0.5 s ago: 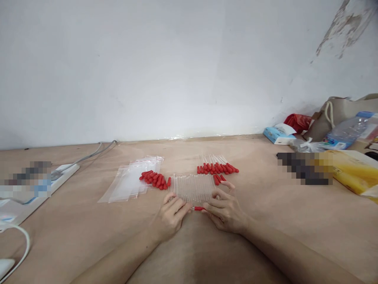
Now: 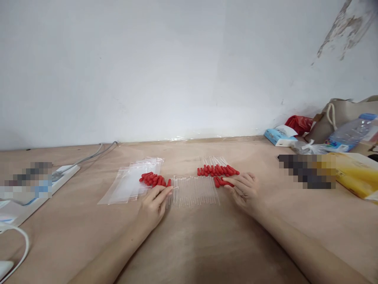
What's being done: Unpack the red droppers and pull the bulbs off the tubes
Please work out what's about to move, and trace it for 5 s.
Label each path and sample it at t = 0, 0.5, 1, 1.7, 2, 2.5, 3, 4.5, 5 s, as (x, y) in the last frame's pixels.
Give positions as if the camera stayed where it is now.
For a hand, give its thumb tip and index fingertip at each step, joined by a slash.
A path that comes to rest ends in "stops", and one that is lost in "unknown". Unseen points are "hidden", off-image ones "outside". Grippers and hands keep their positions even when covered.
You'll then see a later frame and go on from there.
clear dropper tube: (175, 187) (178, 184) (180, 193) hidden hidden hidden hidden hidden hidden
red rubber dropper bulb: hidden hidden hidden hidden hidden (217, 170) (203, 202) (219, 183) hidden
clear dropper tube: hidden hidden hidden hidden hidden (213, 163) (194, 204) (182, 189) hidden
left hand: (165, 194)/(173, 186) (175, 189)/(180, 189) (184, 200)/(185, 195) (185, 210)/(191, 191) (181, 204)/(187, 191) (178, 197)/(181, 181) (189, 206)/(193, 203) (184, 195)/(186, 191) (188, 206)/(192, 190)
right hand: (228, 187)/(225, 183) (231, 181)/(234, 182) (230, 179)/(230, 178) (231, 174)/(233, 178) (220, 168)/(223, 170) (220, 169)/(219, 169) (206, 205)/(202, 201) (221, 181)/(222, 182) (202, 172)/(205, 174)

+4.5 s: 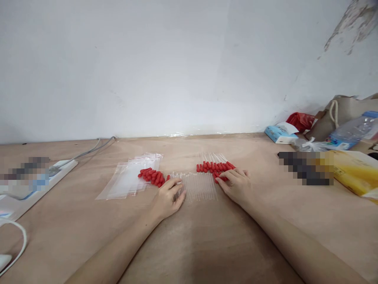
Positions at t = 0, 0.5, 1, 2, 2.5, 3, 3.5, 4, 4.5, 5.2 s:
red rubber dropper bulb: (198, 168) (198, 168) (197, 166) (204, 202) (220, 186) (234, 175) (232, 179) hidden hidden hidden
clear dropper tube: (198, 159) (198, 159) (196, 159) (194, 202) (178, 188) (184, 180) hidden hidden hidden hidden
red rubber dropper bulb: hidden hidden hidden hidden hidden hidden (202, 168) (202, 168) (202, 167) (206, 185)
clear dropper tube: hidden hidden hidden hidden hidden hidden (200, 159) (200, 159) (201, 159) (193, 180)
left hand: (183, 191)/(186, 187) (187, 202)/(191, 186) (184, 202)/(188, 188) (188, 202)/(192, 200) (175, 194)/(179, 193) (179, 187)/(187, 179) (190, 199)/(190, 188) (188, 201)/(191, 186) (184, 196)/(188, 186) (182, 193)/(186, 179)
right hand: (220, 177)/(221, 178) (201, 168)/(205, 170) (198, 165)/(200, 167) (206, 201)/(202, 198) (218, 191)/(215, 190) (235, 177)/(236, 176) (233, 176)/(232, 181) (219, 169)/(221, 170) (206, 165)/(206, 168) (214, 187)/(208, 185)

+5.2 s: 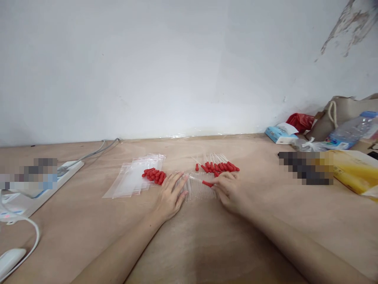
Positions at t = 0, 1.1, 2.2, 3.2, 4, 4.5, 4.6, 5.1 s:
red rubber dropper bulb: (208, 184) (233, 178) (237, 179) (237, 179) (237, 179) hidden hidden hidden
clear dropper tube: (196, 179) (177, 174) (180, 185) hidden hidden hidden hidden hidden
red rubber dropper bulb: (204, 168) (204, 168) (204, 168) (204, 164) (206, 202) (216, 194) (228, 182) (236, 177)
clear dropper tube: (200, 162) (200, 162) (200, 162) (196, 159) (197, 202) (187, 195) (182, 185) (191, 181)
left hand: (185, 191)/(189, 178) (169, 184)/(175, 175) (187, 199)/(186, 186) (188, 201)/(186, 187) (190, 202)/(193, 202) (182, 196)/(186, 195) (177, 191)/(182, 186) (187, 184)/(193, 183)
right hand: (215, 186)/(210, 184) (239, 173)/(235, 167) (241, 169)/(240, 173) (204, 163)/(206, 165) (208, 201)/(208, 202) (221, 194)/(217, 195) (228, 186)/(225, 184) (235, 178)/(237, 177)

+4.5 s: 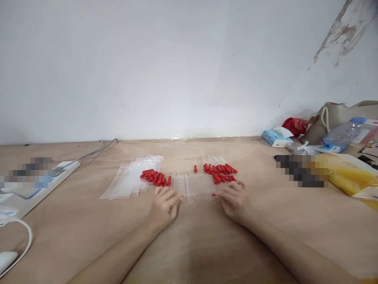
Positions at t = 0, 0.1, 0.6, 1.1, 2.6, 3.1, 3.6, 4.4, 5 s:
red rubber dropper bulb: (215, 196) (227, 183) (234, 179) (232, 180) hidden hidden hidden hidden hidden
clear dropper tube: (187, 196) (181, 186) (190, 182) hidden hidden hidden hidden hidden hidden
red rubber dropper bulb: (196, 169) (196, 169) (196, 169) (196, 169) (218, 186) (210, 199) (231, 178) (234, 181) hidden
clear dropper tube: (196, 161) (196, 161) (196, 161) (196, 161) (204, 185) (200, 199) (188, 178) (192, 186) hidden
left hand: (181, 198)/(185, 197) (176, 192)/(181, 187) (186, 185)/(192, 185) (198, 201)/(197, 186) (185, 192)/(186, 176) (193, 199)/(196, 198) (183, 188)/(190, 179) (195, 194)/(196, 185) (196, 201)/(196, 184)
right hand: (219, 196)/(216, 196) (226, 187)/(223, 185) (234, 180)/(235, 178) (233, 179)/(236, 180) (221, 188)/(218, 184) (214, 199)/(211, 199) (234, 180)/(229, 171) (232, 180)/(233, 180) (232, 172)/(232, 170)

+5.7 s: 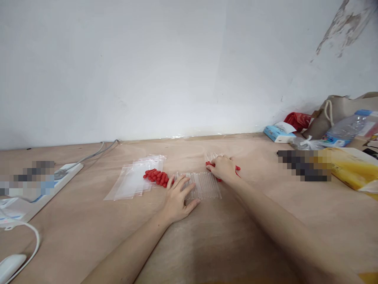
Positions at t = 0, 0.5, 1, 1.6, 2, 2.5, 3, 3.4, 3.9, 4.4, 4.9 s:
red rubber dropper bulb: (209, 164) (211, 162) (215, 186) (213, 197) (216, 197) (237, 176) (236, 178) hidden hidden hidden hidden
clear dropper tube: (207, 157) (205, 158) (202, 185) (203, 197) (205, 197) (189, 176) (195, 184) hidden hidden hidden hidden
red rubber dropper bulb: hidden hidden (206, 167) (206, 167) (206, 167) (206, 167) (206, 167) (206, 167) (205, 162) (216, 192) (211, 196)
clear dropper tube: hidden hidden (202, 159) (202, 159) (202, 159) (202, 159) (202, 159) (202, 159) (201, 158) (204, 193) (201, 197)
left hand: (198, 200)/(197, 185) (198, 200)/(197, 184) (190, 187)/(192, 175) (195, 194)/(197, 195) (193, 194)/(194, 195) (186, 183)/(191, 175) (197, 194)/(198, 181) (191, 190)/(192, 186) (191, 191)/(193, 186) (196, 196)/(200, 186) (195, 196)/(197, 196)
right hand: (209, 165)/(213, 169) (212, 163)/(215, 167) (221, 183)/(216, 179) (214, 197)/(212, 196) (220, 196)/(217, 197) (238, 174)/(235, 166) (231, 178)/(231, 173) (214, 164)/(215, 166) (204, 161)/(207, 161) (217, 192)/(215, 192) (213, 196)/(212, 197)

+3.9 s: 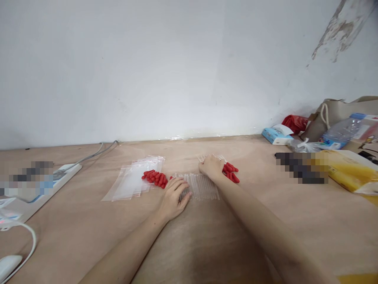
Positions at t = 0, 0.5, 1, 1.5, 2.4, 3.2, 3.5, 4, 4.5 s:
red rubber dropper bulb: (203, 163) (214, 193) (209, 197) (234, 177) hidden hidden hidden hidden hidden
clear dropper tube: (200, 159) (201, 193) (199, 198) (183, 175) (188, 185) hidden hidden hidden hidden
red rubber dropper bulb: hidden (208, 169) (208, 169) (208, 169) (208, 169) (208, 166) (215, 167) (209, 196) (208, 199)
clear dropper tube: hidden (204, 160) (204, 160) (204, 160) (204, 160) (204, 160) (206, 161) (200, 197) (200, 200)
left hand: (189, 192)/(191, 187) (194, 197)/(197, 187) (193, 197)/(194, 197) (175, 185)/(181, 176) (192, 196)/(191, 185) (192, 202)/(184, 174) (185, 190)/(178, 170) (194, 199)/(197, 197) (192, 200)/(195, 200)
right hand: (203, 162)/(205, 163) (215, 193)/(212, 193) (211, 197)/(210, 198) (234, 177)/(230, 172) (225, 174)/(228, 173) (209, 163)/(214, 166) (215, 169)/(216, 169) (212, 197)/(208, 193) (216, 198)/(210, 198)

